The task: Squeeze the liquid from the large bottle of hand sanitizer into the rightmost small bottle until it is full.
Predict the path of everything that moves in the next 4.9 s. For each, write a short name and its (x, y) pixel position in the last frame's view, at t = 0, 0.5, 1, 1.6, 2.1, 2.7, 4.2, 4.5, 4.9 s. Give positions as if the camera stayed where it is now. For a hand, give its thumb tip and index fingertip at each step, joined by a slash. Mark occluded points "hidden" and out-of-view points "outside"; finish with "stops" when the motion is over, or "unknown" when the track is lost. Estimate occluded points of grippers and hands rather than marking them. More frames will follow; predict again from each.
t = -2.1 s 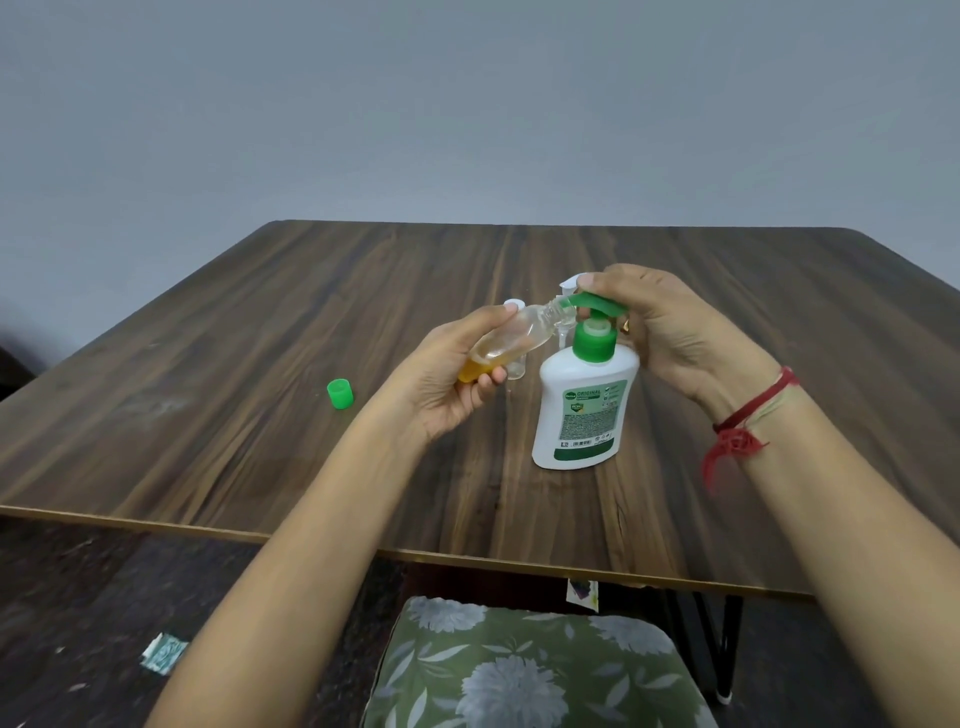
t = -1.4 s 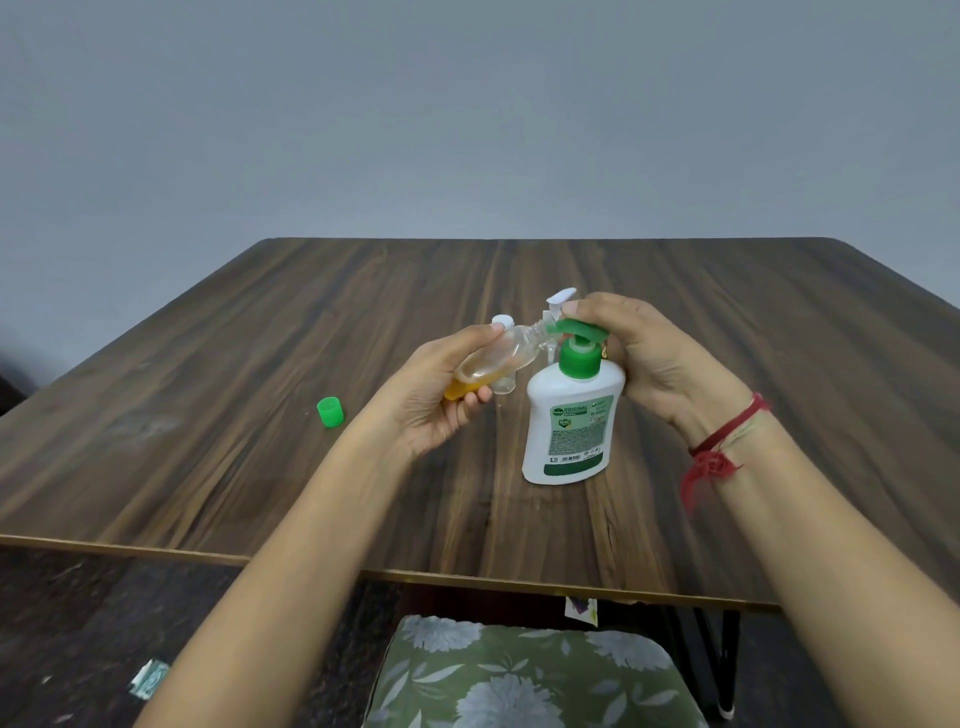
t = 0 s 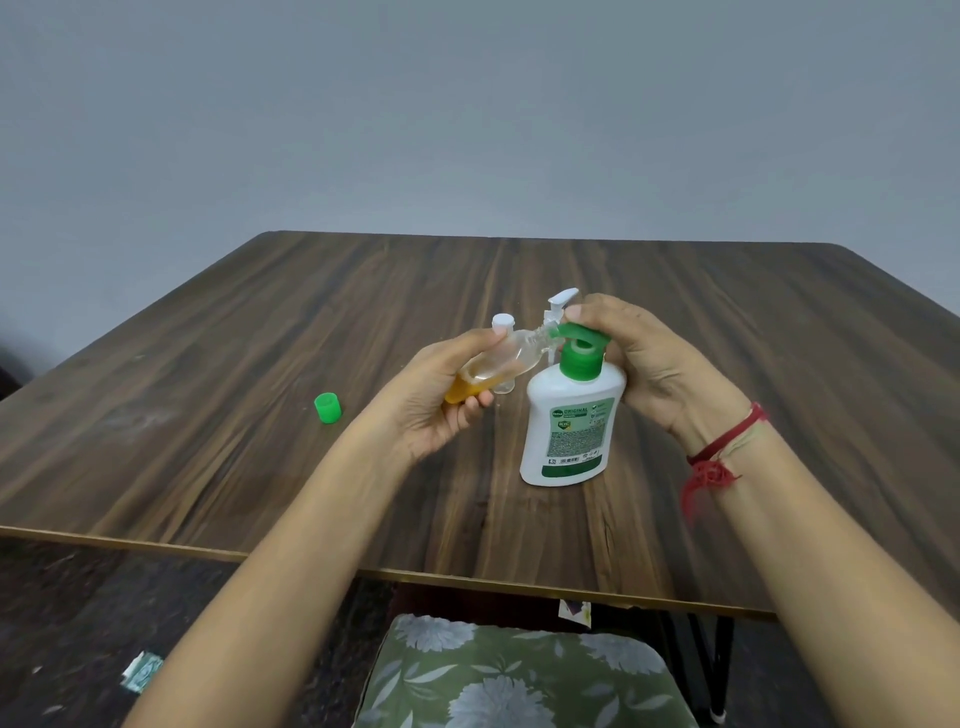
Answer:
right hand: (563, 316)/(574, 321) (561, 314)/(553, 317) (558, 317)/(591, 327) (558, 314)/(598, 324) (556, 322)/(574, 329) (555, 321)/(552, 308) (554, 318)/(562, 320) (559, 313)/(571, 321) (556, 321)/(567, 330)

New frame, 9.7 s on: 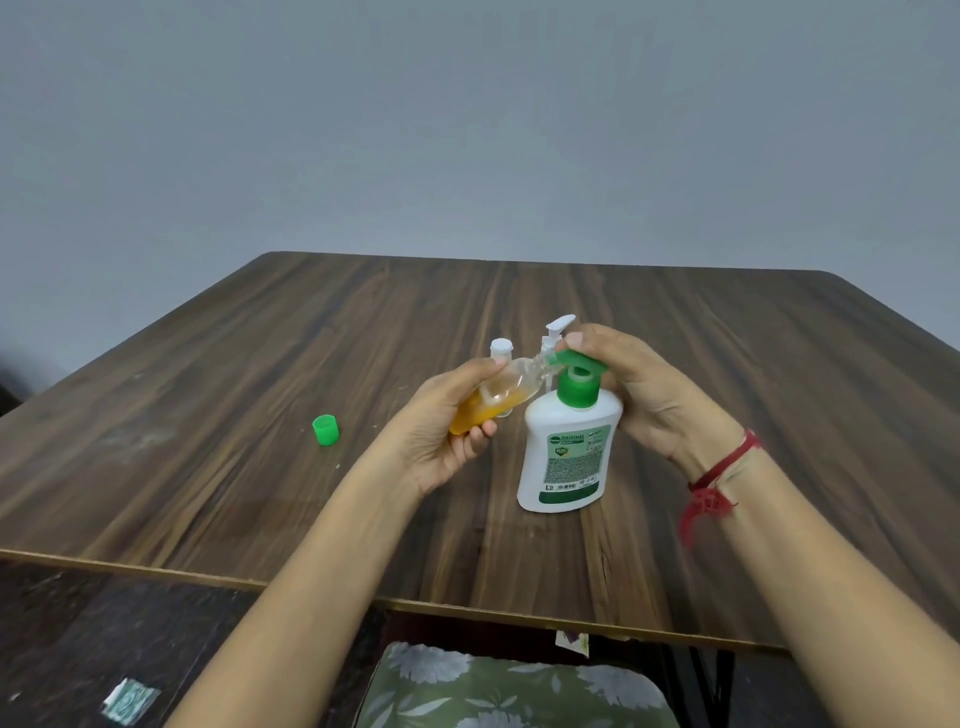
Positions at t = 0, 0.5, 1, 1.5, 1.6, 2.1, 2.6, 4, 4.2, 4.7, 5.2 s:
right hand: (554, 352)/(555, 357) (557, 339)/(556, 339) (558, 346)/(558, 355) (556, 337)/(550, 337) (557, 346)/(555, 356) (557, 338)/(546, 342) (561, 334)/(547, 332) (560, 346)/(557, 356) (560, 336)/(554, 338) (560, 345)/(565, 355) (560, 346)/(558, 354)

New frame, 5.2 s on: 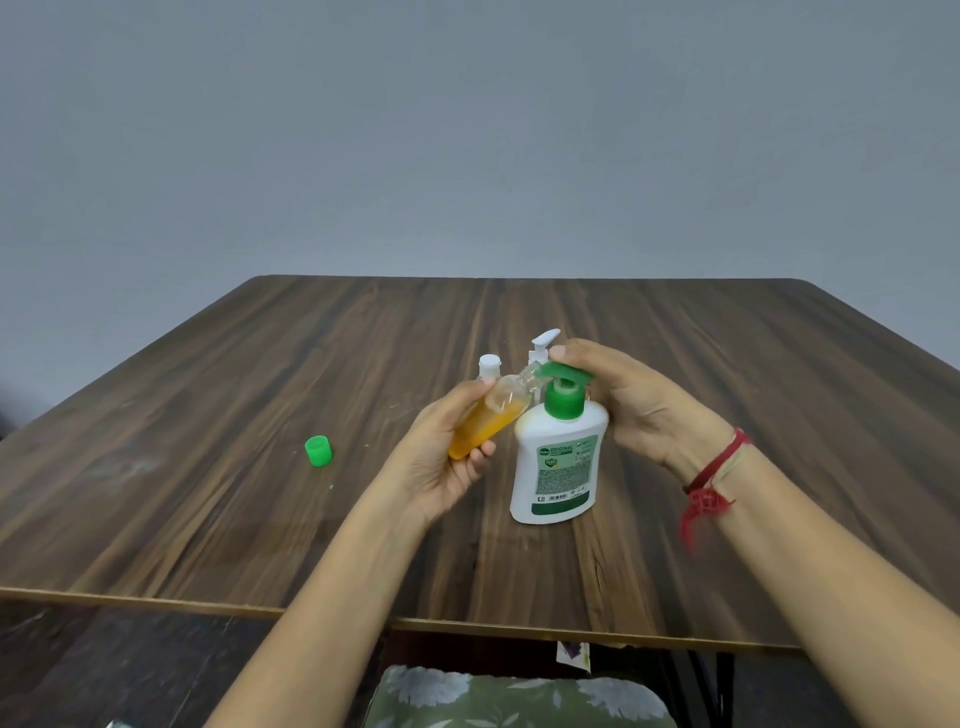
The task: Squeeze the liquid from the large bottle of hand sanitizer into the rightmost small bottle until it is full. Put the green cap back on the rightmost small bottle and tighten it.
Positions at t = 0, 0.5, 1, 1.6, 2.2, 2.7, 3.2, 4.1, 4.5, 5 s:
small flat clear bottle with amber liquid: (490, 414) (490, 416) (493, 419) (494, 416) (494, 410) (484, 414) (407, 415) (385, 418) (369, 433) (189, 465)
left hand: (502, 382)/(511, 395) (503, 385)/(515, 395) (503, 387)/(514, 396) (506, 385)/(515, 394) (504, 379)/(515, 388) (493, 387)/(503, 396) (409, 391)/(430, 387) (380, 394)/(408, 392) (357, 405)/(383, 407) (167, 439)/(209, 428)
right hand: (544, 359)/(543, 367) (541, 354)/(539, 358) (544, 359)/(542, 365) (547, 357)/(541, 362) (548, 346)/(530, 352) (545, 343)/(533, 346) (627, 283)/(582, 321) (624, 294)/(610, 320) (551, 259)/(560, 276) (309, 441)/(307, 421)

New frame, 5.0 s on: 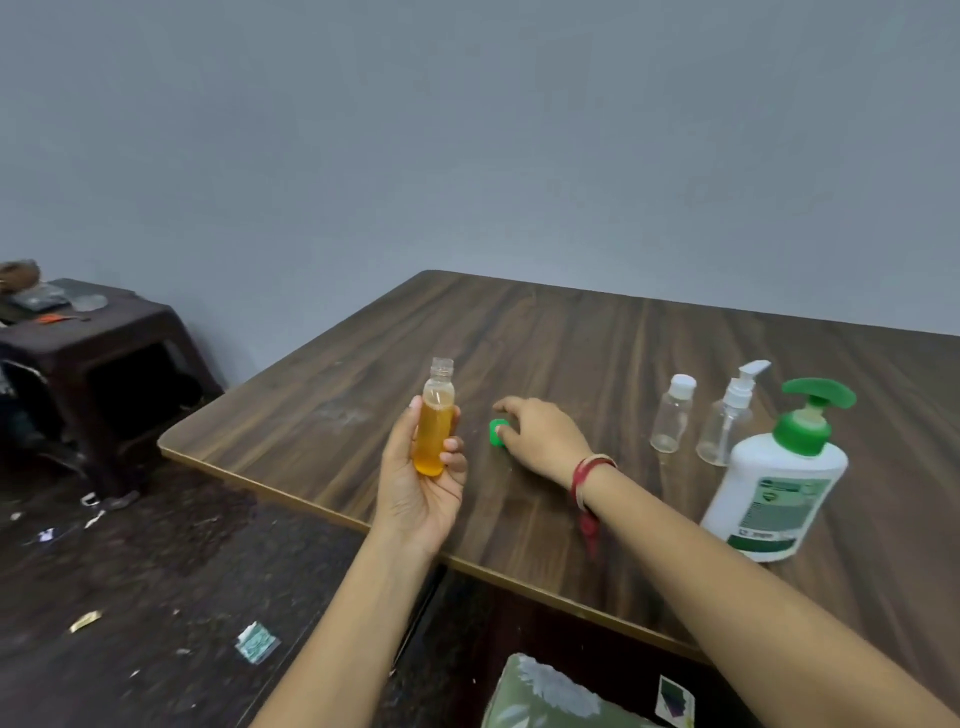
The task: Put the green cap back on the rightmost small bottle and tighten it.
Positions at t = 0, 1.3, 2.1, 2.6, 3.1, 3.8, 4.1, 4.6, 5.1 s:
small flat clear bottle with amber liquid: (435, 423) (704, 418) (690, 425) (659, 419) (640, 411) (639, 416) (625, 411) (626, 420) (583, 406)
green bottle cap: (498, 432) (749, 329) (721, 371) (683, 358) (661, 352) (644, 350) (642, 356) (634, 360) (588, 360)
left hand: (427, 398)/(449, 396) (739, 415)/(704, 382) (725, 423)/(685, 388) (688, 421)/(654, 389) (648, 410)/(636, 384) (664, 412)/(631, 386) (642, 412)/(620, 383) (631, 416)/(616, 394) (595, 409)/(573, 384)
right hand: (500, 425)/(494, 407) (746, 338)/(724, 301) (666, 352)/(776, 347) (636, 325)/(705, 343) (620, 322)/(643, 334) (628, 362)/(627, 355) (594, 352)/(661, 353) (624, 373)/(616, 360) (631, 348)/(624, 295)

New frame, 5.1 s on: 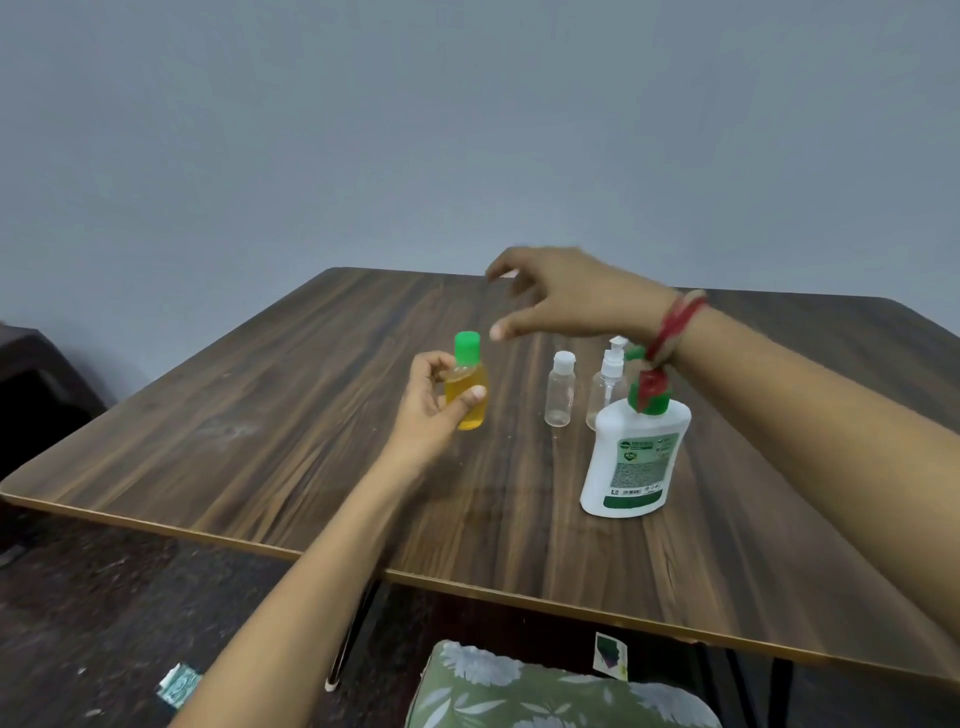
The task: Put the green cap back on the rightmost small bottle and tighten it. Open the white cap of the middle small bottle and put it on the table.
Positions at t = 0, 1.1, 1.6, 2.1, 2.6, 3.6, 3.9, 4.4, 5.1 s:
small round clear bottle: (559, 398) (559, 398) (559, 398) (540, 399) (495, 465) (505, 469) (500, 475) (489, 472) (399, 441)
white bottle cap: (564, 362) (564, 362) (564, 362) (539, 362) (500, 412) (511, 419) (506, 429) (499, 428) (456, 432)
left hand: (479, 394)/(456, 371) (451, 401)/(404, 334) (583, 393)/(539, 355) (557, 401)/(540, 388) (506, 467)/(507, 440) (521, 472)/(517, 437) (517, 479)/(515, 456) (504, 479)/(505, 439) (418, 448)/(414, 421)
right hand: (490, 332)/(485, 280) (694, 365)/(689, 350) (691, 416)/(679, 399) (720, 442)/(722, 385) (477, 437)/(498, 395) (475, 425)/(532, 427) (479, 466)/(462, 397) (503, 430)/(471, 442) (454, 434)/(452, 418)

